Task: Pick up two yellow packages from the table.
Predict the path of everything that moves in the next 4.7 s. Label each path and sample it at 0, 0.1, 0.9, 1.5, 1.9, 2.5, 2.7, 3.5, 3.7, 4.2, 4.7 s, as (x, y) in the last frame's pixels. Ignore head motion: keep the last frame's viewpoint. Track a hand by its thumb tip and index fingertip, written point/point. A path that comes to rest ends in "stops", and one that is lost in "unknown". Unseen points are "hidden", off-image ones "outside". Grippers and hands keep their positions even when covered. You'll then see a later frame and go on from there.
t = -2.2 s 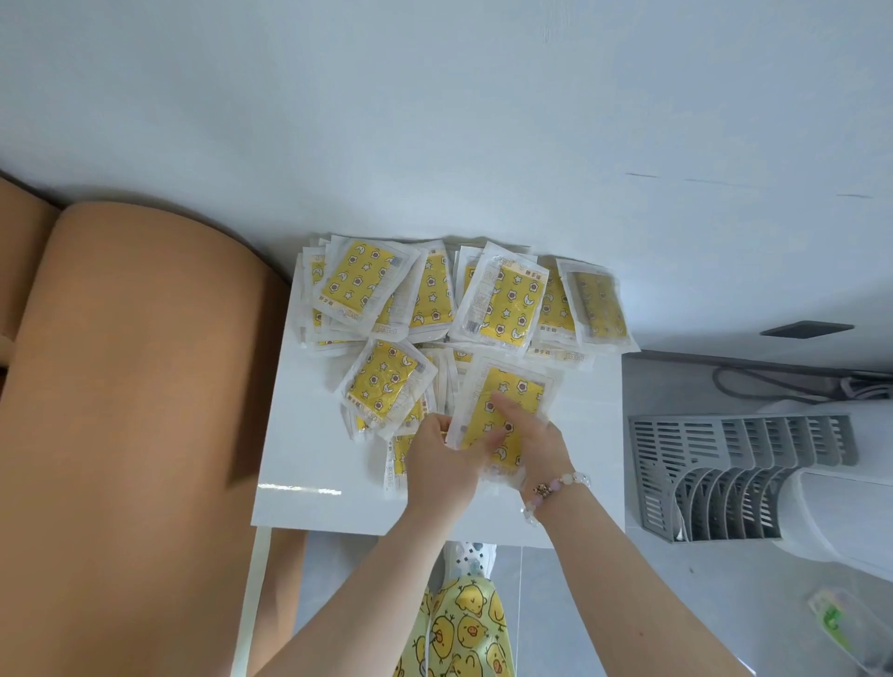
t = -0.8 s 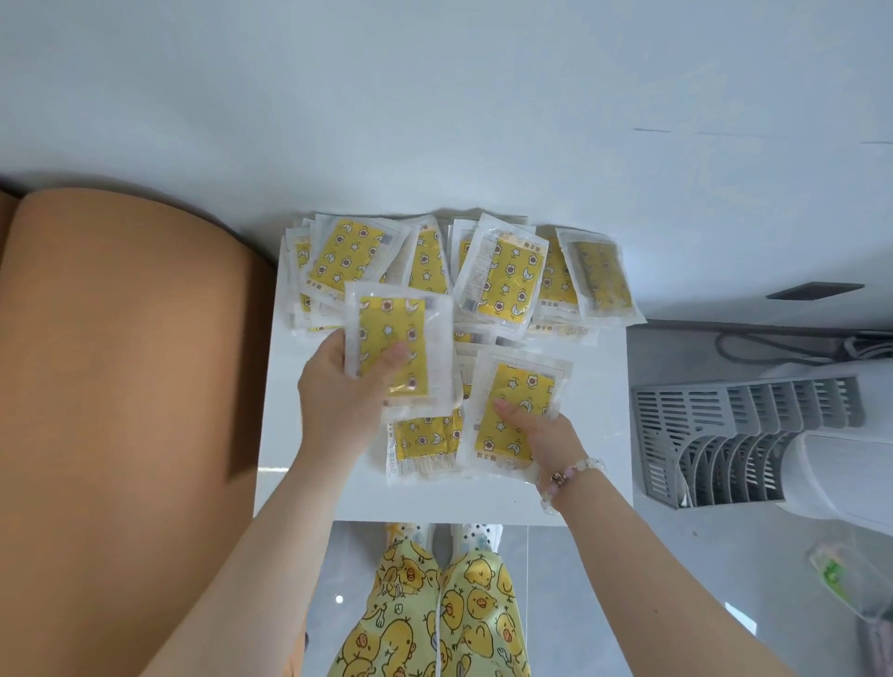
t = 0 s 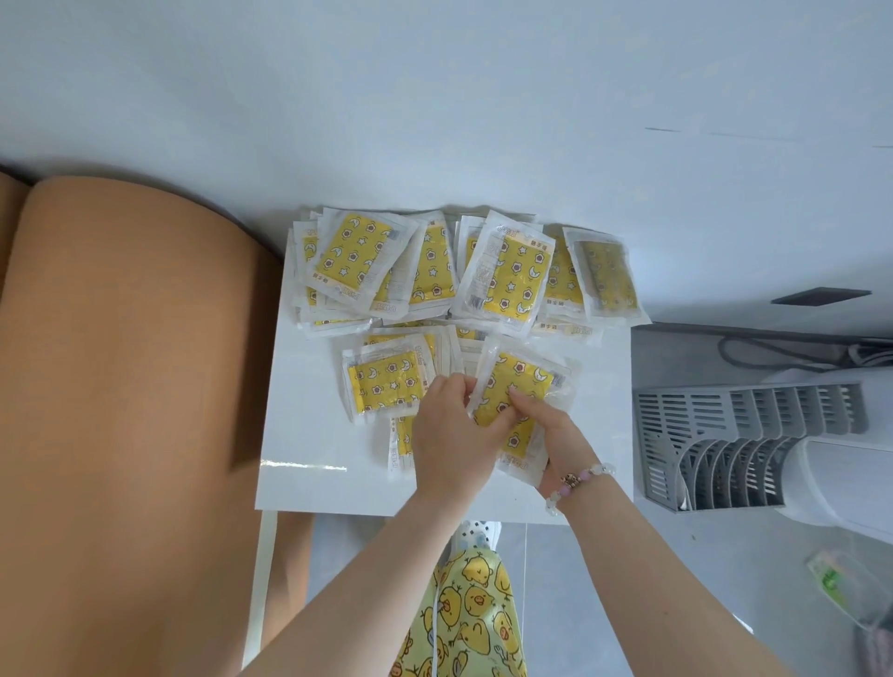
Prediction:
yellow patterned packet bunch: hidden hidden hidden hidden hidden hidden hidden (554, 385) (563, 380) (630, 327) outside
yellow patterned packet: (512, 403) (511, 405) (532, 413) (528, 405) (543, 396) hidden hidden hidden (521, 391) hidden hidden
yellow patterned packet: (386, 380) (386, 380) (401, 379) (461, 365) (420, 367) (518, 374) (504, 371) (468, 370) (458, 376) (490, 314) hidden
left hand: (519, 398)/(487, 398) (525, 400)/(486, 383) (407, 390)/(380, 348) (486, 355)/(475, 335) (442, 349)/(430, 342) (556, 396)/(500, 350) (537, 397)/(503, 351) (504, 376)/(457, 342) (504, 379)/(442, 349) (544, 315)/(499, 313) outside
right hand: (499, 394)/(483, 392) (503, 394)/(481, 391) (522, 398)/(512, 393) (512, 390)/(499, 384) (531, 380)/(522, 374) (508, 363)/(491, 359) (548, 328)/(499, 340) (524, 357)/(517, 361) (538, 360)/(530, 367) (618, 310)/(624, 310) outside

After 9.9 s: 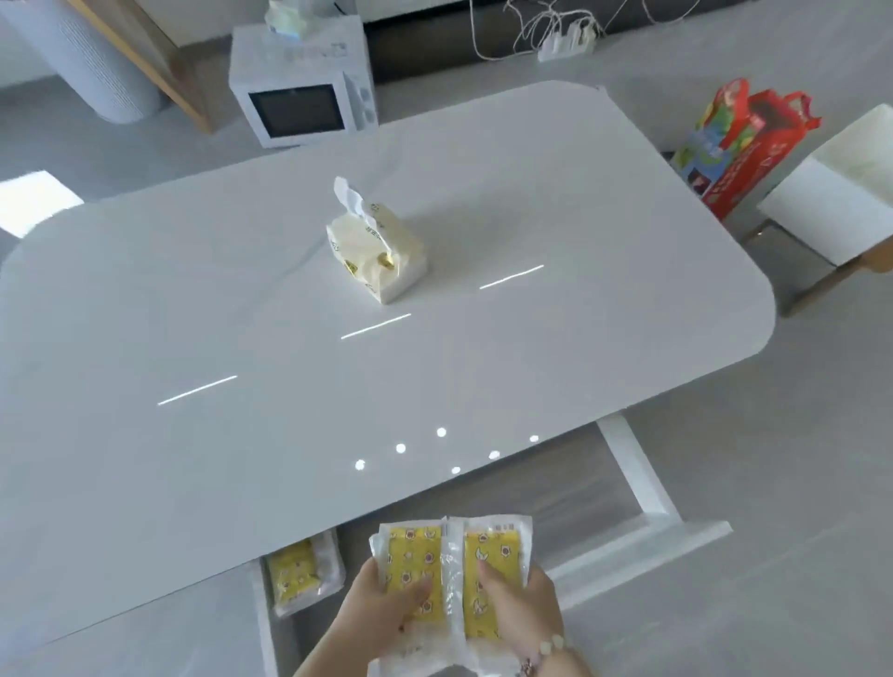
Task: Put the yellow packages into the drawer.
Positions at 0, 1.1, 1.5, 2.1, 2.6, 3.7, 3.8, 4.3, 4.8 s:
yellow patterned packet bunch: (493, 581) (430, 483) (442, 482) (445, 496) (443, 491) (397, 503) (386, 502) (366, 515) (363, 517)
yellow patterned packet: (416, 575) (383, 509) (388, 527) (382, 530) (362, 523) (349, 557) (349, 557) hidden hidden
left hand: (431, 584)/(417, 569) (375, 501)/(362, 496) (380, 515)/(368, 473) (416, 529)/(413, 482) (375, 533)/(394, 491) (391, 532)/(397, 523) (374, 531)/(381, 530) (357, 553)/(360, 553) (391, 541)/(382, 509)
right hand: (470, 557)/(488, 563) (408, 481)/(429, 469) (428, 482)/(440, 478) (430, 490)/(453, 490) (428, 489)/(451, 482) (383, 505)/(400, 485) (383, 483)/(389, 484) (378, 497)/(384, 468) (385, 553)/(377, 489)

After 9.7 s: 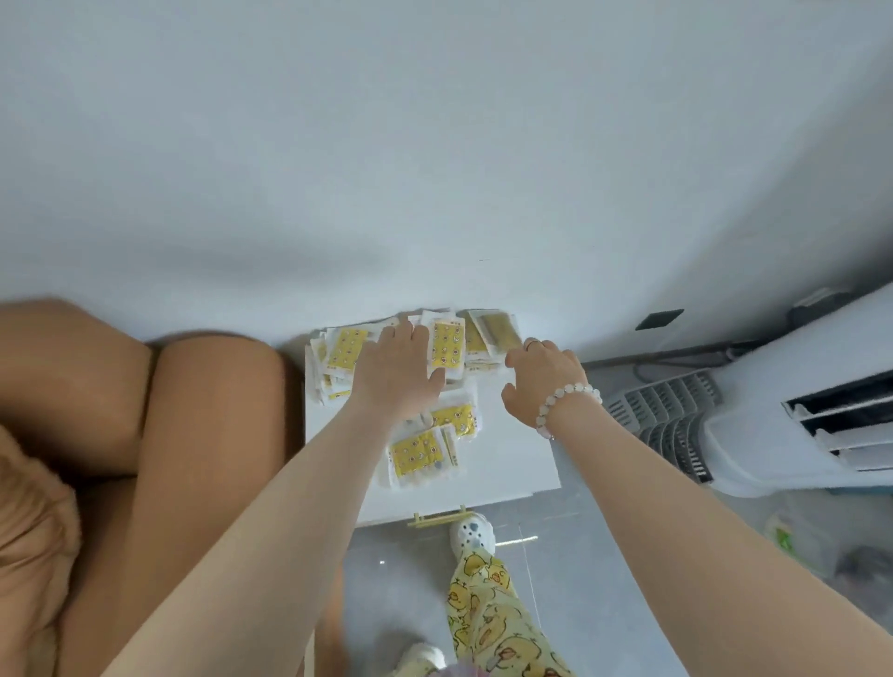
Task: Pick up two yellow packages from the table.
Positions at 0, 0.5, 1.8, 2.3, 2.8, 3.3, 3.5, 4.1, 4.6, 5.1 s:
yellow patterned packet: (417, 454) (417, 454) (420, 409) (447, 393) (466, 394) (486, 419) (488, 423) (483, 430) (477, 421) hidden
yellow patterned packet: hidden hidden (426, 447) (426, 447) (426, 447) (430, 451) (433, 452) (432, 448) (438, 418) (457, 403)
left hand: (441, 357)/(421, 328) (408, 395)/(393, 381) (433, 415)/(424, 409) (459, 384)/(450, 391) (450, 417)/(437, 403) (436, 471)/(417, 438) (431, 486)/(418, 447) (428, 475)/(418, 442) (454, 416)/(438, 410) (456, 406)/(443, 402)
right hand: (511, 371)/(508, 355) (471, 417)/(474, 398) (477, 415)/(474, 416) (450, 380)/(439, 388) (455, 387)/(466, 400) (478, 413)/(486, 423) (479, 416)/(489, 429) (479, 425)/(482, 432) (483, 401)/(472, 411) (444, 409)/(444, 413)

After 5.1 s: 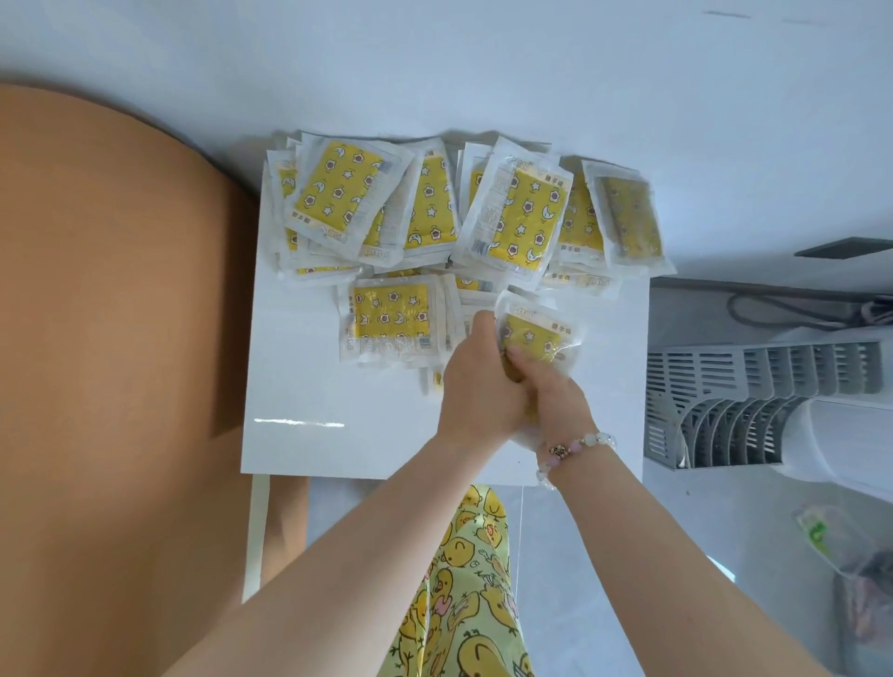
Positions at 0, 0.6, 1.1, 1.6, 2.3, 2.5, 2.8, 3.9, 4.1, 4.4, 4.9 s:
yellow patterned packet: (532, 356) (591, 354) (568, 379) (558, 365) (547, 341) hidden hidden hidden hidden hidden hidden
yellow patterned packet: (391, 310) (391, 310) (388, 311) (384, 330) (445, 324) (509, 355) (518, 349) (552, 358) (558, 358) stops
yellow patterned packet: hidden hidden hidden hidden (395, 317) (395, 317) (395, 317) (399, 301) (387, 315) (393, 330) (522, 367)
left hand: (526, 357)/(504, 344) (518, 363)/(483, 312) (424, 277)/(432, 315) (412, 299)/(403, 338) (462, 327)/(458, 304) (514, 372)/(497, 335) (528, 354)/(500, 335) (410, 293)/(410, 319) (395, 316)/(395, 322) (387, 337)/(385, 316) (519, 367)/(498, 345)
right hand: (501, 354)/(497, 356) (565, 326)/(558, 342) (546, 357)/(548, 370) (537, 346)/(541, 351) (536, 320)/(532, 330) (524, 332)/(496, 333) (523, 322)/(512, 327) (533, 326)/(545, 335) (539, 326)/(556, 339) (529, 335)/(536, 340) (591, 312)/(567, 322)

